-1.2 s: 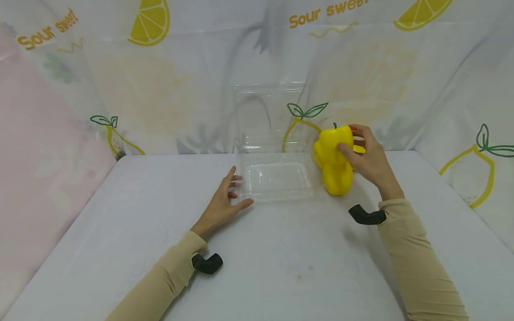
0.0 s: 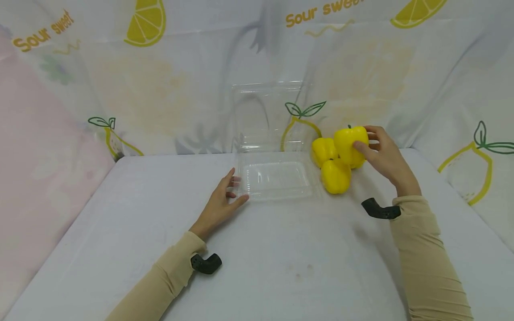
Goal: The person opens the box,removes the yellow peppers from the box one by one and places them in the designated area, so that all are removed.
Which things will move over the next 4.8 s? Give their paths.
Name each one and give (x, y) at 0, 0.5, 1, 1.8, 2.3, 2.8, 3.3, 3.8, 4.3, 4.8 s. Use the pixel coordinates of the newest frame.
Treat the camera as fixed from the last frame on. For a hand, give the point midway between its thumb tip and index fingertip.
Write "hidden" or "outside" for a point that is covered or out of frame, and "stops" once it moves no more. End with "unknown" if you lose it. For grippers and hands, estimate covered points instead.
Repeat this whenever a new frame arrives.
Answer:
yellow bell pepper: (351, 145) (359, 147) (362, 149) (364, 155) (366, 158) (366, 162) (367, 166) (367, 169) (367, 173) (367, 174)
right hand: (356, 133) (364, 135) (366, 137) (365, 144) (367, 147) (368, 151) (369, 155) (368, 158) (368, 163) (370, 164)

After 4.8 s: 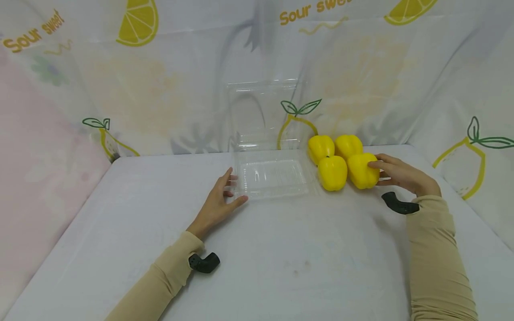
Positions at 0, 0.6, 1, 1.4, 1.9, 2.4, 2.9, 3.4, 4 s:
left hand: (235, 183) (235, 183) (235, 183) (235, 183) (235, 183) (234, 182) (232, 179) (218, 169) unknown

